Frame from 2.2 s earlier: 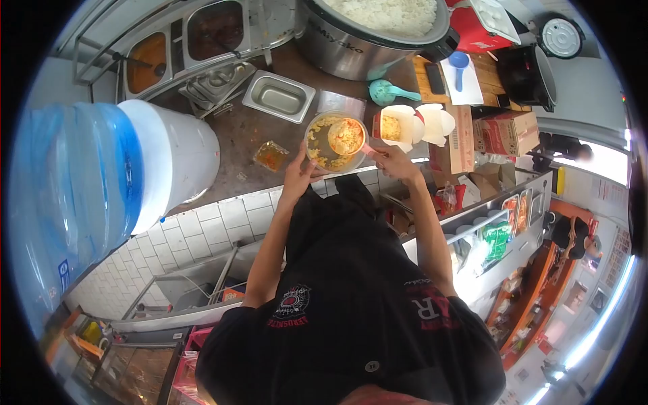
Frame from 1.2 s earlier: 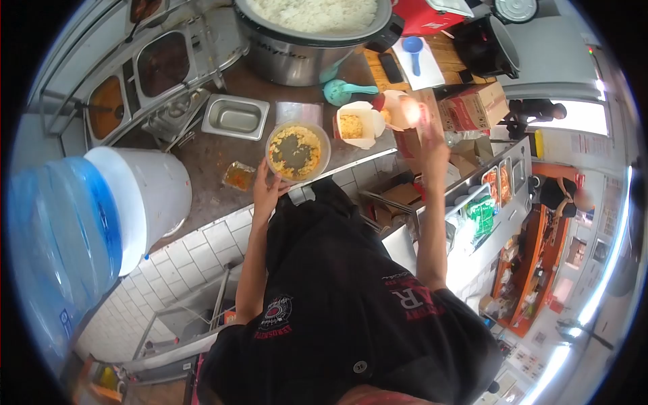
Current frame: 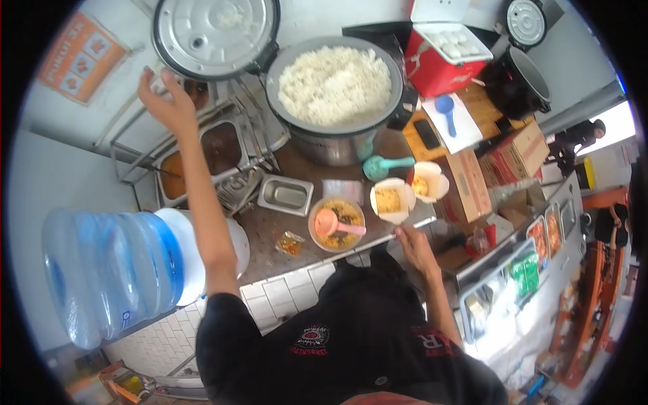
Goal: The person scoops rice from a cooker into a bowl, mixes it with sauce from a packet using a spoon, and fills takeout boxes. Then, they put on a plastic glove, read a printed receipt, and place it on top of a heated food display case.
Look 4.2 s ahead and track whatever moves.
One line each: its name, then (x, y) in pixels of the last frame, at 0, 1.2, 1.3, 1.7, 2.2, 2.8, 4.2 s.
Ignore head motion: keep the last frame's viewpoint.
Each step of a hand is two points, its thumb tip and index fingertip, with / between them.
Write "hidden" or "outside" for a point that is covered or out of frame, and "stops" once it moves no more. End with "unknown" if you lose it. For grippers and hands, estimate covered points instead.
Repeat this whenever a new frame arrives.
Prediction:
rice cooker lid: (216, 28) (369, 75) (359, 76) (333, 76) (318, 69) stops
red and white takeout box: (391, 200) (391, 200) (391, 200) (391, 200) (396, 202) (362, 195) (392, 179)
red and white takeout box: (427, 183) (427, 183) (427, 183) (427, 183) (430, 188) (409, 197) (436, 204)
left hand: (169, 70)/(148, 72) (423, 76)/(439, 42) (438, 76)/(447, 48) (449, 62)/(437, 44) (422, 181)/(408, 190) (402, 199)/(394, 201) (431, 200)/(422, 195)
right hand: (398, 230)/(398, 233) (452, 229)/(449, 229) (452, 225)/(450, 225) (461, 216)/(459, 216) (446, 186)/(441, 176) (451, 209)/(442, 210) (471, 249)/(468, 248)

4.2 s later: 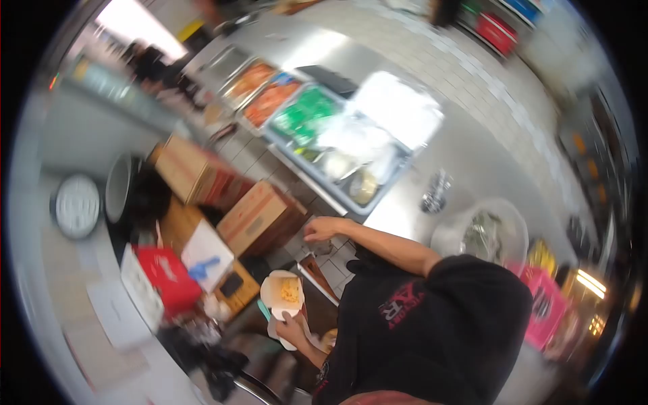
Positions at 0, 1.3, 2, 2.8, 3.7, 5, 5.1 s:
red and white takeout box: (285, 333) hidden hidden hidden hidden (584, 370) hidden
red and white takeout box: (283, 294) (529, 208) (579, 323) (570, 365) hidden hidden hidden
left hand: (283, 312)/(284, 314) (519, 178)/(501, 134) (563, 317)/(565, 293) (549, 366)/(548, 353) unknown
right hand: (306, 240)/(308, 236) (427, 314)/(422, 311) (470, 338)/(467, 335) (494, 345)/(492, 343) unknown

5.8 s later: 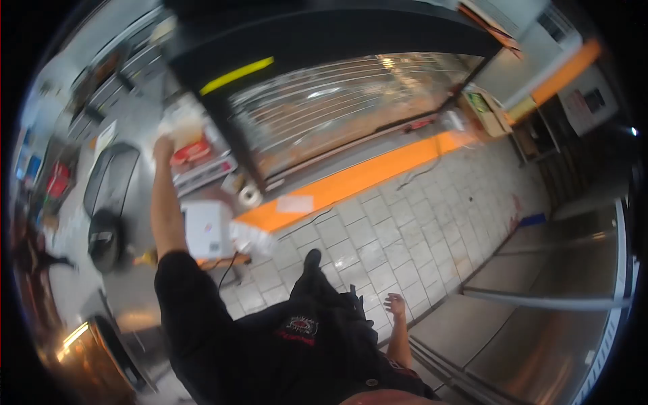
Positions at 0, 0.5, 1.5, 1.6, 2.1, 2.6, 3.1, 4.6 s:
light blue packet of plastic gloves: hidden hidden (464, 84) (464, 84) (491, 103) (490, 115) stops
left hand: (171, 138)/(169, 139) (220, 191)/(218, 193) (461, 78)/(459, 77) (458, 78)/(457, 79) (489, 99)/(489, 98) (502, 119)/(501, 117) stops
right hand: (390, 295)/(388, 295) (395, 313)/(389, 313) (485, 236)/(482, 236) (488, 237)/(484, 237) (513, 168)/(510, 169) (503, 123)/(501, 118) (502, 125)/(502, 124) (503, 115)/(502, 115)

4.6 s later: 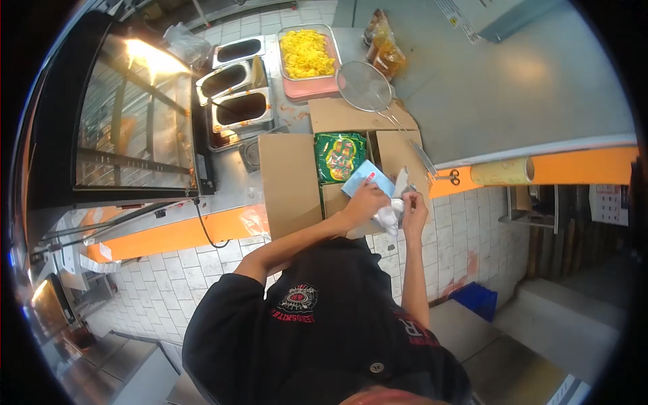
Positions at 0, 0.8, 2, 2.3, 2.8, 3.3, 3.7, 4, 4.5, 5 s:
clear plastic glove: hidden hidden (463, 250) (488, 265) (513, 255) (552, 221) (553, 175) (539, 115) (517, 57) (484, 10)
left hand: (385, 205)/(385, 203) (390, 187)/(389, 191) (429, 232)/(435, 214) (476, 279)/(480, 263) (512, 248)/(509, 249) (550, 209)/(549, 212) (552, 167)/(550, 168) (543, 112)/(542, 112) (520, 59)/(517, 58) (488, 10)/(487, 10)
right hand: (404, 197)/(406, 196) (386, 212)/(391, 206) (495, 244)/(495, 243) (500, 270)/(501, 270) (517, 257)/(513, 254) (556, 228)/(556, 229) (559, 182)/(559, 182) (539, 120)/(538, 122) (518, 58)/(516, 58) (485, 11)/(483, 10)

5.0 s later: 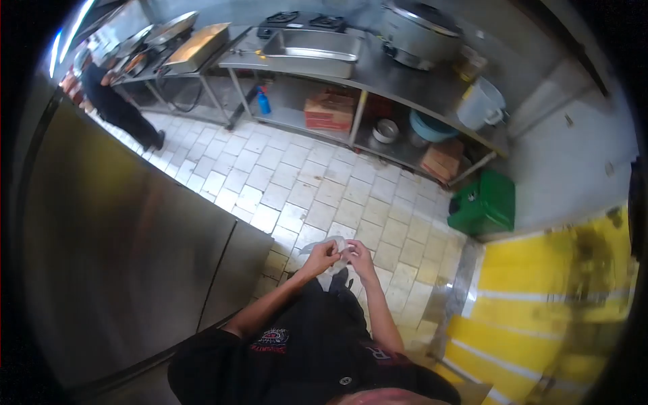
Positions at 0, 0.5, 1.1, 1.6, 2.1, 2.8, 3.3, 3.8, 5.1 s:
clear plastic glove: (334, 250) (285, 136) (208, 91) (146, 124) (105, 138) (82, 150) (79, 128) (84, 110) hidden
left hand: (339, 255)/(331, 256) (284, 141)/(278, 145) (210, 88)/(208, 86) (145, 131)/(148, 133) (105, 140)/(107, 141) (82, 149)/(86, 150) (79, 130)/(84, 126) (84, 115)/(88, 110) (79, 136)/(81, 138)
right hand: (346, 250)/(347, 243) (289, 134)/(289, 131) (213, 89)/(213, 86) (140, 121)/(138, 120) (104, 133)/(105, 132) (79, 155)/(79, 157) (77, 126)/(78, 125) (82, 108)/(83, 108) (76, 116)/(77, 116)

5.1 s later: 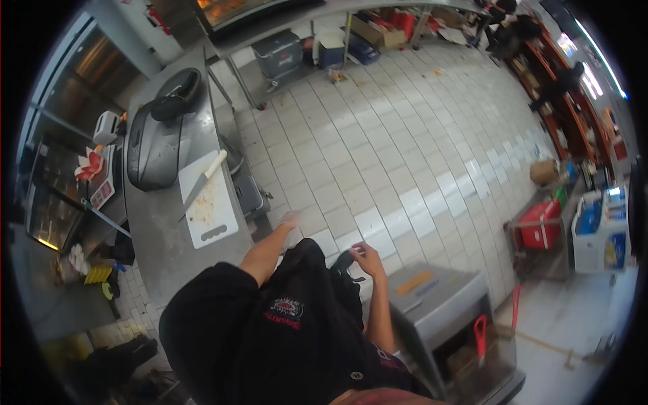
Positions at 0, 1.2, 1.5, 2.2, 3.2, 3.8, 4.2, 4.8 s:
left hand: (300, 213)/(298, 213) (310, 90)/(310, 98) (286, 106)/(285, 115) (296, 63)/(288, 71) (294, 94)/(303, 110) (312, 131)/(317, 144) (321, 188)/(322, 189) (322, 238)/(317, 238)
right hand: (350, 249)/(353, 247) (366, 127)/(370, 134) (383, 103)/(381, 107) (312, 47)/(310, 47) (327, 91)/(333, 94) (351, 128)/(353, 133) (357, 167)/(362, 171) (386, 189)/(392, 199)

